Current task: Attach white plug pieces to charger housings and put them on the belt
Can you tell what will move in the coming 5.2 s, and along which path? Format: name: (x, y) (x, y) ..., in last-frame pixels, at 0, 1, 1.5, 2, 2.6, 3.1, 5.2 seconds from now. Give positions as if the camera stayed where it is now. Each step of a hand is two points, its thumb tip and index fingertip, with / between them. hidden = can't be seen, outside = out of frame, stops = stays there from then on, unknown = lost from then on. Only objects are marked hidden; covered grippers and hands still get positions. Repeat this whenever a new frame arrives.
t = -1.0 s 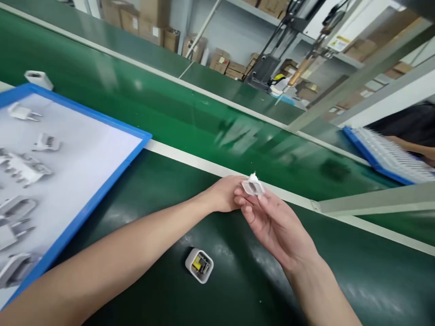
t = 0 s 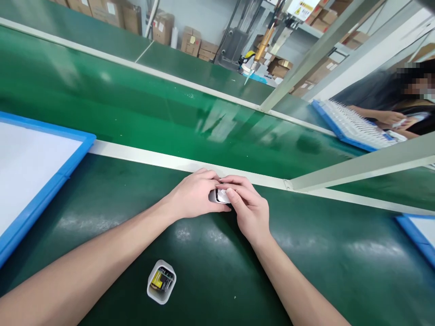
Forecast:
white two-pin plug piece: (223, 196) (220, 196) (219, 196) (223, 181) (224, 193) (229, 183) hidden
white charger housing: outside outside outside outside outside outside (229, 183)
left hand: (232, 208)/(226, 197) (231, 208)/(223, 196) (229, 208)/(222, 195) (234, 199)/(222, 196) (234, 209)/(214, 203) (238, 198)/(224, 187) (225, 200)/(228, 195)
right hand: (226, 189)/(216, 186) (222, 189)/(214, 188) (219, 191)/(213, 189) (244, 179)/(230, 177) (220, 196)/(224, 192) (229, 182)/(232, 180) outside

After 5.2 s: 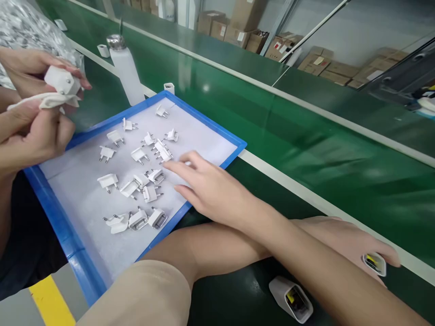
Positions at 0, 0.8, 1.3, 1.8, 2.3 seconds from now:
white charger housing: (374, 264) (386, 290) (391, 302) (397, 311) (386, 304)
white two-pin plug piece: (156, 176) outside outside (409, 311) (396, 304)
right hand: (181, 186)/(165, 172) outside outside (430, 311)/(406, 291) (392, 302)/(394, 301)

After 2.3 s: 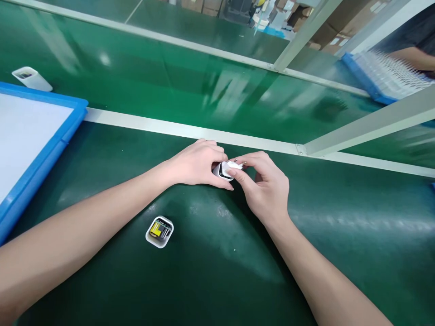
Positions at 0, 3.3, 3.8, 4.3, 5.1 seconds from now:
white charger housing: (222, 171) hidden hidden hidden (328, 124)
white two-pin plug piece: (232, 167) hidden hidden hidden (339, 118)
white charger housing: (31, 79) hidden hidden hidden (221, 169)
white two-pin plug piece: outside outside outside (108, 101) (229, 164)

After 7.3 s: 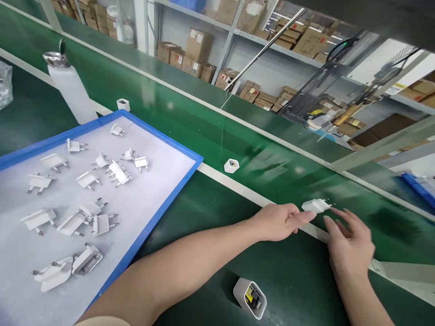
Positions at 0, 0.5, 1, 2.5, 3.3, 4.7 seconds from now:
white charger housing: (232, 166) (241, 170) (273, 173) (283, 270) (282, 266) (277, 265)
white two-pin plug piece: (141, 163) (141, 163) (141, 163) (313, 252) (290, 262) (288, 266)
right hand: (324, 216)/(331, 209) (245, 166)/(250, 156) (265, 171)/(266, 168) (322, 262)/(324, 271) (298, 259)/(297, 259) (290, 270)/(290, 273)

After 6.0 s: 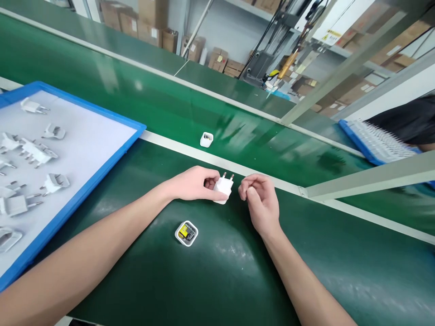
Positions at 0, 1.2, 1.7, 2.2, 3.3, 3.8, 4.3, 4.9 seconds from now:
white charger housing: (222, 192) (217, 192) (231, 176) (219, 136) stops
white two-pin plug piece: (226, 183) (226, 189) (241, 172) (232, 133) stops
white charger housing: (207, 139) (207, 139) (207, 139) (207, 139) hidden hidden (216, 180) (215, 189)
white two-pin plug piece: (56, 184) (56, 184) (56, 184) (56, 184) (56, 184) (99, 146) (232, 181) (222, 186)
left hand: (228, 202)/(213, 193) (227, 206)/(222, 196) (232, 204)/(228, 179) (227, 182)/(225, 174) unknown
right hand: (239, 190)/(243, 182) (225, 195)/(227, 192) (244, 173)/(243, 179) (247, 142)/(254, 138) (61, 183)/(51, 170) (84, 158)/(82, 144) (232, 180)/(226, 176) (217, 185)/(212, 164)

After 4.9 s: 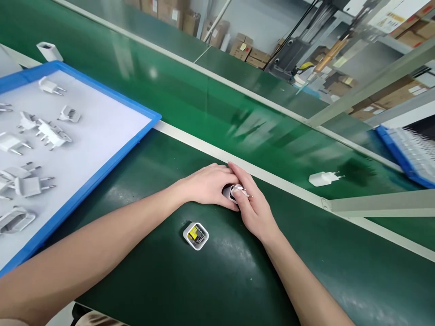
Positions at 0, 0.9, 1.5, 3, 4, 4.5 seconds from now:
white charger housing: (231, 193) (231, 194) (230, 194) (235, 190) (273, 142) (272, 144)
white two-pin plug piece: (239, 191) (239, 192) (238, 192) (241, 181) (281, 137) (281, 140)
left hand: (241, 208)/(236, 194) (240, 211)/(231, 195) (240, 210)/(232, 194) (251, 203)/(231, 192) (247, 155)/(238, 166) (244, 147)/(234, 163)
right hand: (233, 189)/(231, 165) (237, 194)/(238, 194) (236, 194)/(238, 197) (251, 196)/(253, 174) (263, 147)/(279, 135) (263, 149)/(279, 134)

